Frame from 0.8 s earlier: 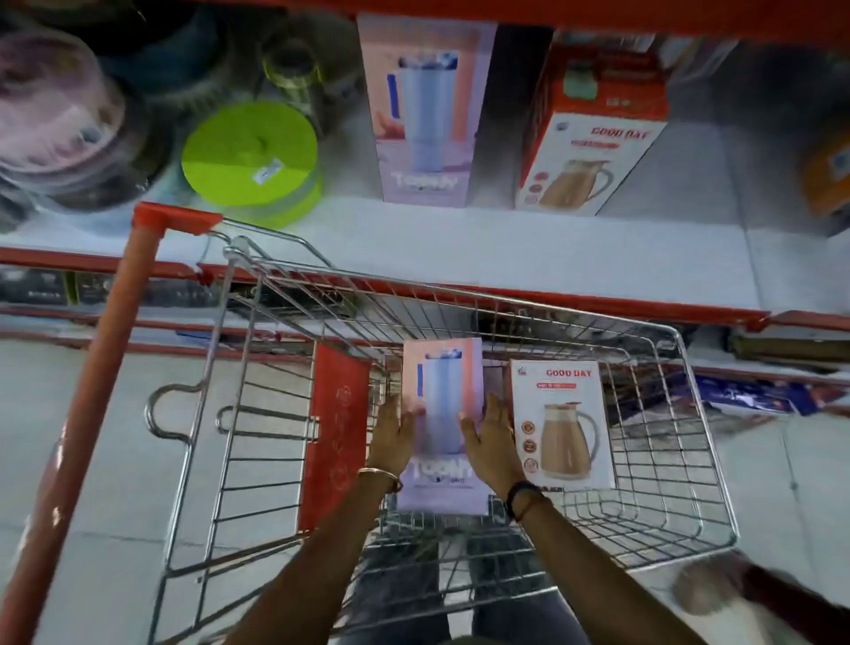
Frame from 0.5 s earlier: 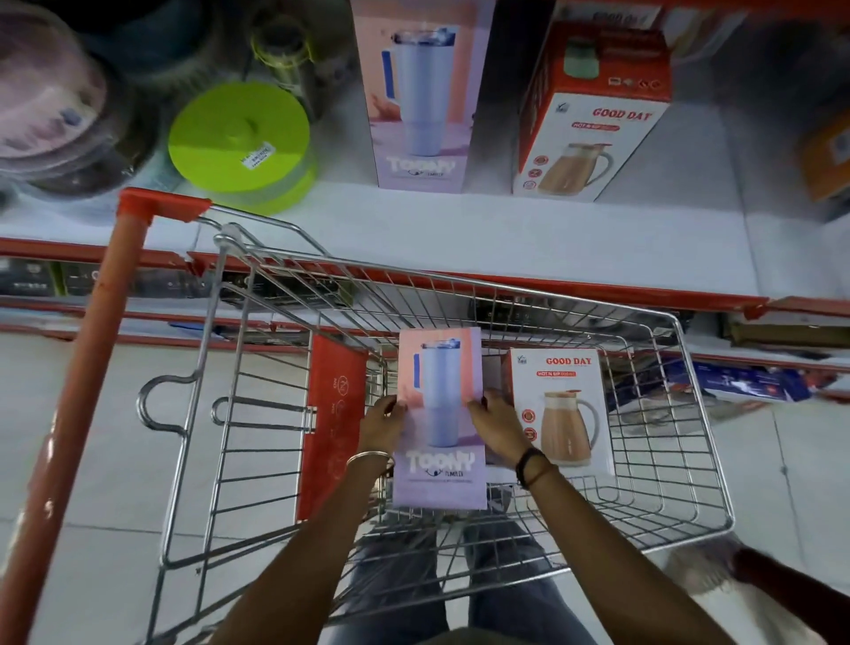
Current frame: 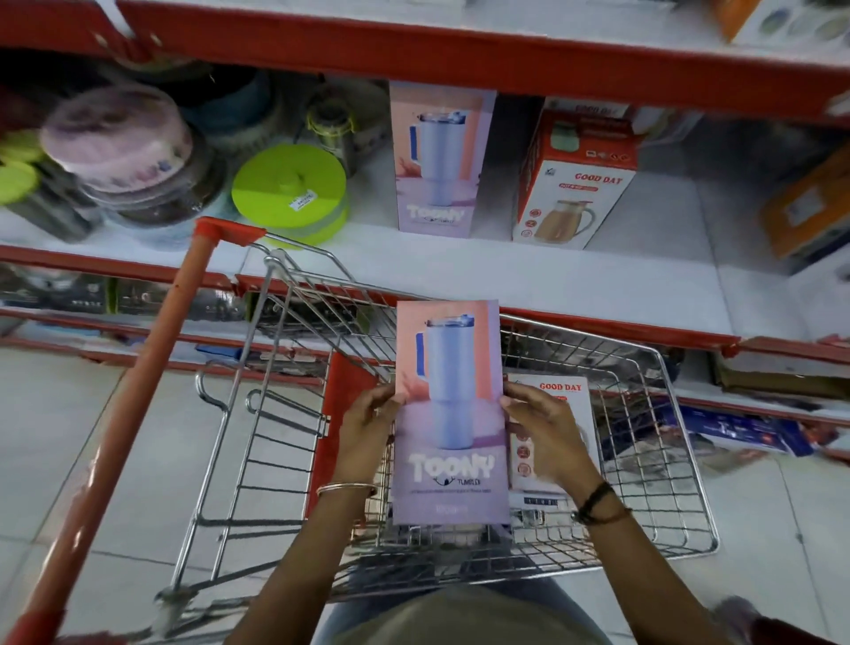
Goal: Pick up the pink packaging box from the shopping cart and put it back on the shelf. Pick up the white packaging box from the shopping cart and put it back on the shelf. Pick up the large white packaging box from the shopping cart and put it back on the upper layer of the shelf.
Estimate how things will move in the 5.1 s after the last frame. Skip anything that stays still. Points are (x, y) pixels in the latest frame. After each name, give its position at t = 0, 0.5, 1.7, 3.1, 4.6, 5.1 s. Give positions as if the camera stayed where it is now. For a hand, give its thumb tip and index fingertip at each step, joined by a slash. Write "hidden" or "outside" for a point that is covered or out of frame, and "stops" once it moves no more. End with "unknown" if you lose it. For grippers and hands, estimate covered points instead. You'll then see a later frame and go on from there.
pink Toony tumbler box: (450, 412) (462, 349) (442, 200) stops
white and red Good Day jug box: (556, 428) (556, 428) (556, 428) (646, 369) (600, 231) (600, 231)
large white Rishabh casserole box: (526, 500) (526, 500) (526, 500) (526, 500) (508, 425) (508, 433)
left hand: (401, 397)/(402, 389) (409, 337)/(414, 324) (417, 291)/(402, 272) (569, 342)/(564, 322) (454, 427)/(440, 417) (456, 447)/(443, 437)
right hand: (497, 405)/(497, 388) (518, 338)/(524, 302) (517, 294)/(528, 273) (696, 349)/(690, 337) (533, 432)/(540, 431) (552, 433)/(547, 435)

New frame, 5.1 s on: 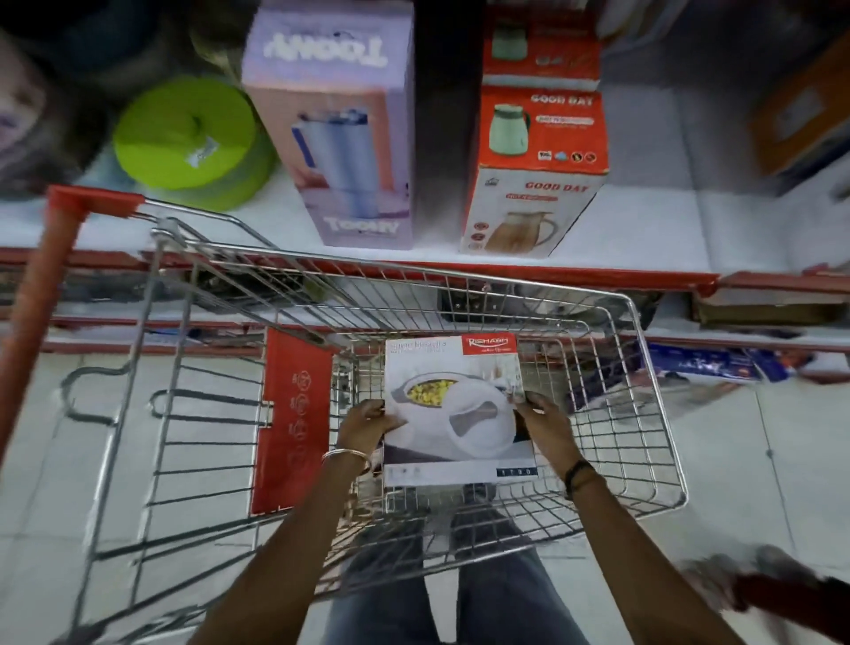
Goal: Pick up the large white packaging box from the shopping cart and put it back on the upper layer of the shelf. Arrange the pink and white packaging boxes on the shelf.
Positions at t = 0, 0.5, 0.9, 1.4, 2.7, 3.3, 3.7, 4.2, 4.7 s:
pink Toony tumbler box: (339, 126) (339, 126) (339, 126) (339, 126) (339, 126) (339, 126) (334, 152) stops
large white Rishabh casserole box: (457, 410) (473, 367) (487, 318) outside outside outside stops
left hand: (410, 423)/(397, 412) (393, 397)/(383, 367) (361, 353)/(355, 315) outside outside (230, 69)/(239, 64) (234, 118)/(263, 145) (259, 177)/(259, 147) (476, 160)/(492, 157)
right hand: (515, 397)/(511, 398) (563, 383)/(559, 363) (623, 348)/(624, 304) outside outside (434, 90)/(431, 80) (398, 123)/(397, 125) (480, 133)/(478, 124) (606, 176)/(608, 166)

